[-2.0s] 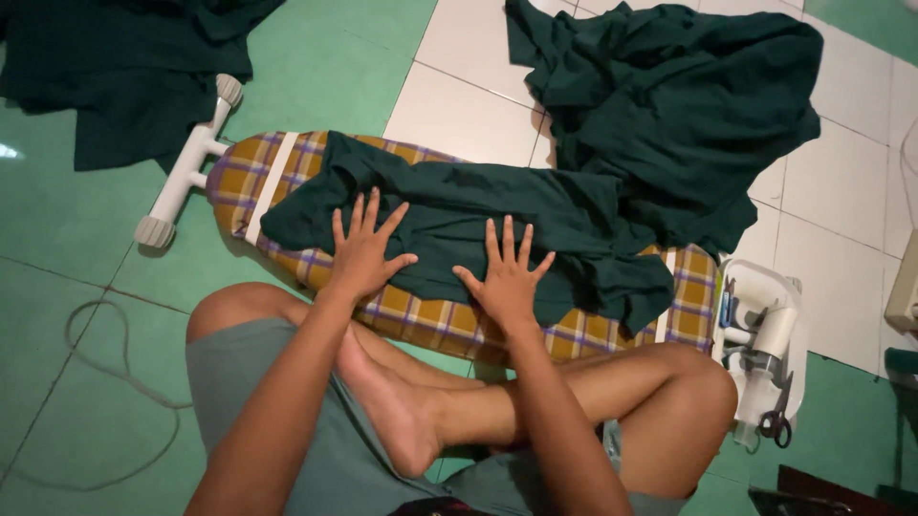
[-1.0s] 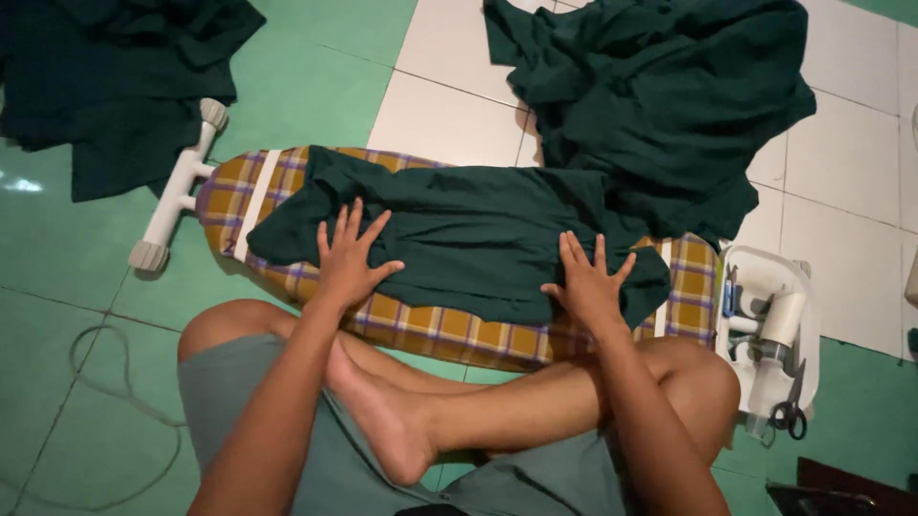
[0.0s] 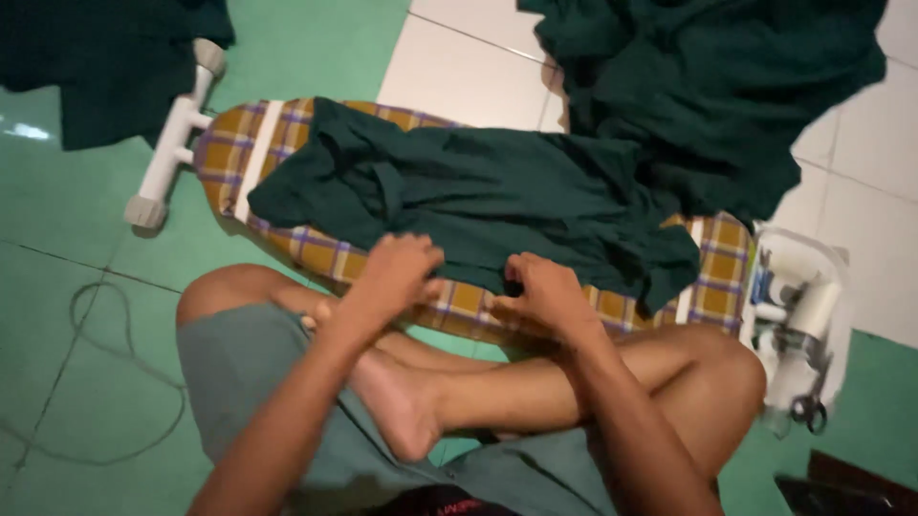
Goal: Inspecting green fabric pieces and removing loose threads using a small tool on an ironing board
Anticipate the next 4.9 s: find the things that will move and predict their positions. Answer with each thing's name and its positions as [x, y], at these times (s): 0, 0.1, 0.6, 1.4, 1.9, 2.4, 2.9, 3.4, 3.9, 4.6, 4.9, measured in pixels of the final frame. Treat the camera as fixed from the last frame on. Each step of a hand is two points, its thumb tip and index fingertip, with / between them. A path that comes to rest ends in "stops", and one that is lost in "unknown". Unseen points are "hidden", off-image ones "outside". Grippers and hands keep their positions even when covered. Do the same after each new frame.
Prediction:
dark green shirt: [476, 204] [477, 206] [474, 198] [473, 191] [472, 200] [474, 207] [473, 203] [467, 194] [466, 187] [466, 191] [470, 197]
left hand: [441, 287]/[433, 267] [430, 294]/[434, 265] [425, 234]/[429, 236] [409, 220]/[416, 235] [440, 229]/[428, 228] [413, 265]/[422, 207] [435, 218]/[437, 210] [450, 226]/[459, 192] [446, 214]/[450, 163] [455, 228]/[457, 177] [416, 222]/[426, 196]
right hand: [492, 304]/[513, 283] [492, 304]/[515, 283] [521, 246]/[514, 252] [527, 245]/[496, 240] [500, 257]/[501, 244] [486, 312]/[483, 240] [477, 223]/[477, 209] [472, 224]/[465, 216] [470, 216]/[466, 209] [473, 221]/[477, 212] [492, 207]/[498, 206]

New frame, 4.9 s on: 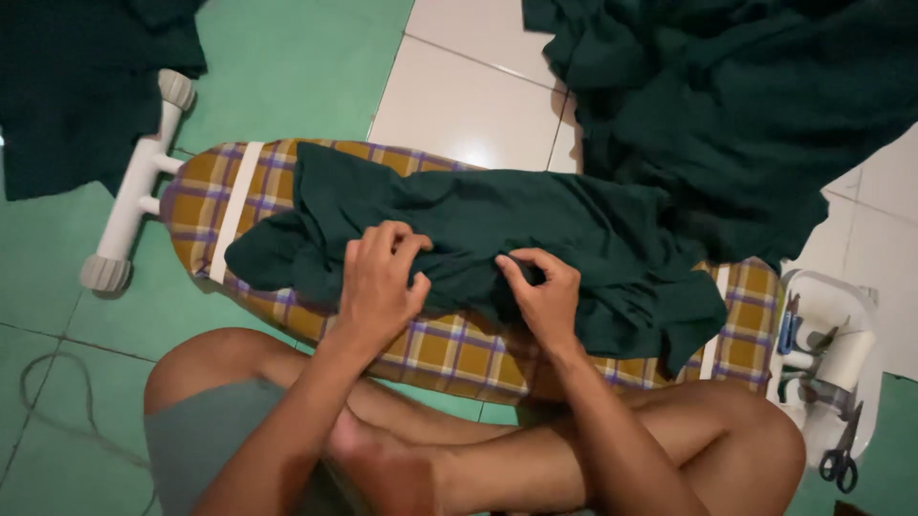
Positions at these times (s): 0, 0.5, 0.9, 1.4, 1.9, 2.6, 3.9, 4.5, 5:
dark green shirt: [476, 248] [485, 257] [492, 269] [494, 275] [500, 298] [495, 291] [508, 265] [502, 271] [507, 275]
left hand: [415, 277]/[426, 249] [408, 288]/[402, 263] [431, 310]/[436, 287] [271, 251]/[262, 270] [260, 361]/[271, 327] [377, 274]/[358, 256] [395, 296]/[381, 264] [317, 229]/[312, 204] [344, 234]/[341, 231]
right hand: [501, 259]/[508, 258] [502, 271]/[510, 269] [468, 335]/[488, 339] [452, 325]/[460, 272] [454, 326]/[462, 276] [427, 322]/[422, 290] [408, 266]/[415, 247] [410, 257]/[423, 244] [426, 239]/[418, 242]

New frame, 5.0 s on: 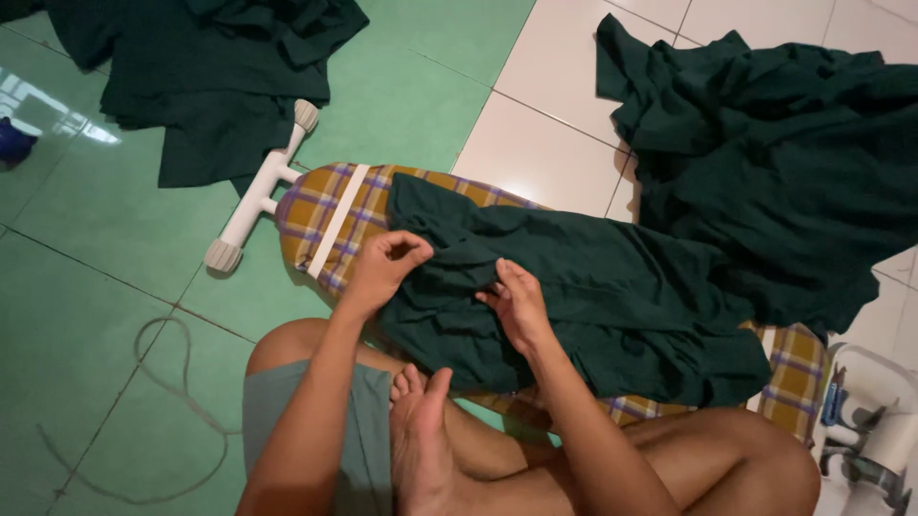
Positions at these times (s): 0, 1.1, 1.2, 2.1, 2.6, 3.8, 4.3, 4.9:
left hand: [436, 249]/[433, 246] [427, 244]/[418, 276] [427, 239]/[421, 273] [415, 261]/[413, 245] [412, 254]/[409, 242] [460, 285]/[458, 262] stops
right hand: [498, 264]/[490, 265] [496, 261]/[477, 268] [497, 261]/[477, 266] [480, 292]/[483, 282] [451, 284]/[458, 270] [481, 275]/[475, 278] [497, 264]/[490, 267] [518, 259]/[513, 258]

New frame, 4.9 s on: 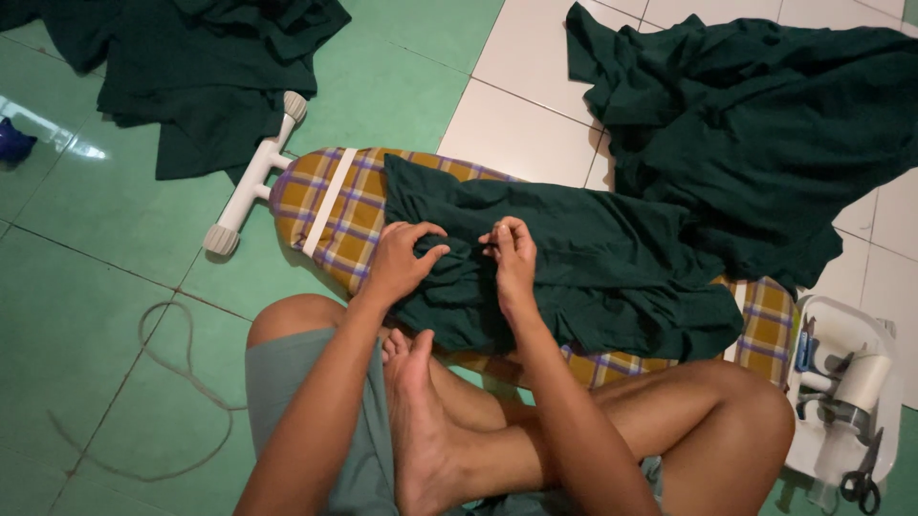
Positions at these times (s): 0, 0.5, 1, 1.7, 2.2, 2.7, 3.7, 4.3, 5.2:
dark green shirt: [559, 268] [556, 267] [547, 268] [547, 267] [545, 263] [551, 264] [529, 269] [542, 267] [508, 253]
left hand: [445, 251]/[445, 236] [447, 253]/[444, 234] [437, 239]/[435, 236] [418, 220]/[422, 223] [424, 221]/[425, 221] [430, 226]/[435, 227] [321, 208]/[322, 209] [459, 247]/[456, 241] [555, 269]/[555, 275]
right hand: [503, 227]/[498, 227] [587, 213]/[574, 219] [544, 252]/[545, 240] [462, 253]/[465, 249] [449, 245]/[455, 239] [465, 237]/[467, 238] [746, 311]/[755, 305] [724, 304]/[737, 300] [583, 278]/[580, 275]

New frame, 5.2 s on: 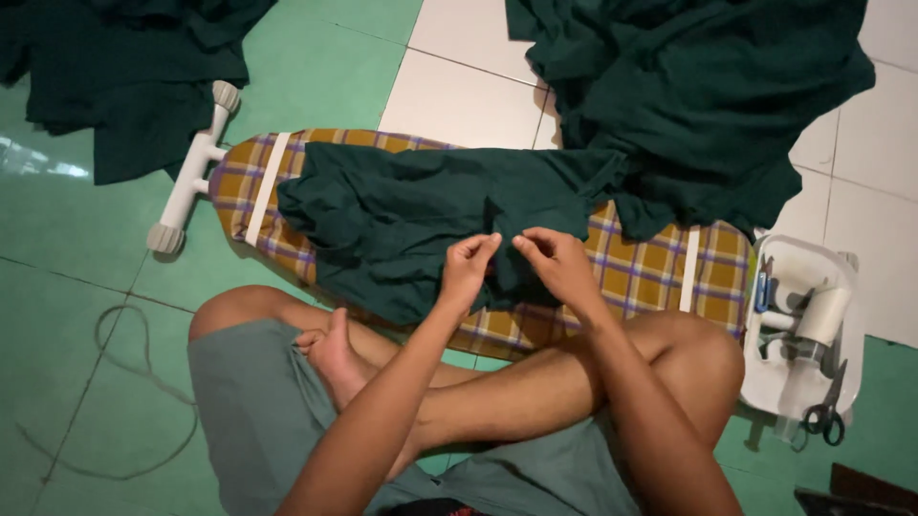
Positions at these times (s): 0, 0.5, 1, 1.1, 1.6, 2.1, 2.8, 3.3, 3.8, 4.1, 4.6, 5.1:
left hand: [497, 234]/[499, 241] [507, 250]/[499, 241] [484, 236]/[480, 228] [483, 236]/[482, 226] [482, 233]/[479, 226] [448, 219]/[446, 215] [482, 246]/[481, 224] [492, 248]/[490, 234] [480, 239]/[474, 214] [476, 240]/[471, 206] [472, 243]/[473, 211] [495, 254]/[476, 237]
right hand: [516, 239]/[516, 237] [499, 279]/[520, 266] [537, 246]/[551, 217] [545, 250]/[551, 212] [547, 229]/[552, 221] [565, 251]/[551, 232] [560, 232]/[573, 192] [548, 236]/[574, 186] [532, 256]/[561, 186] [542, 262]/[561, 187] [548, 258]/[560, 189] [621, 235]/[612, 201]

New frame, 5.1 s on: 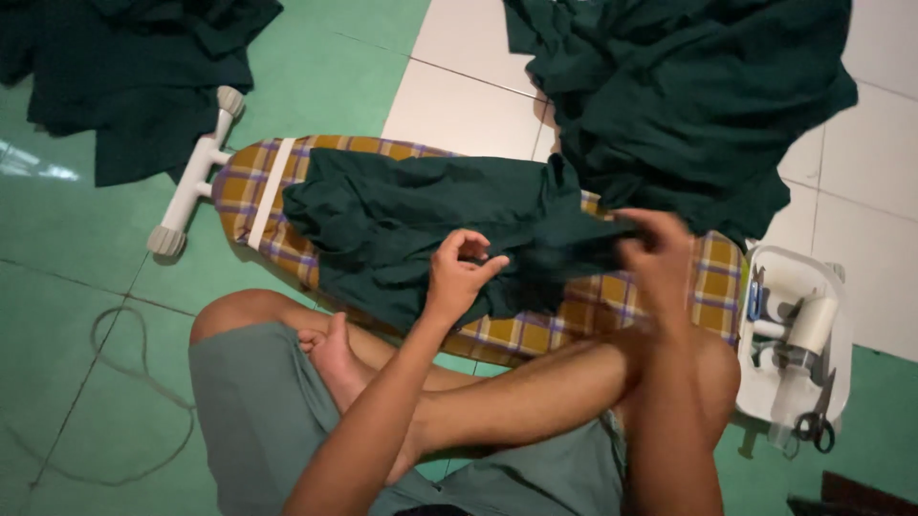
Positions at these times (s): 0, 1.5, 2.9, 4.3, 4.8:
left hand: [504, 262]/[484, 246] [367, 239]/[310, 181] [347, 228]/[325, 202] [390, 252]/[367, 211] [379, 315]/[373, 212]
right hand: [627, 245]/[619, 212] [505, 189]/[501, 182] [559, 241]/[566, 209] [463, 322]/[468, 278] [471, 269]/[479, 264]

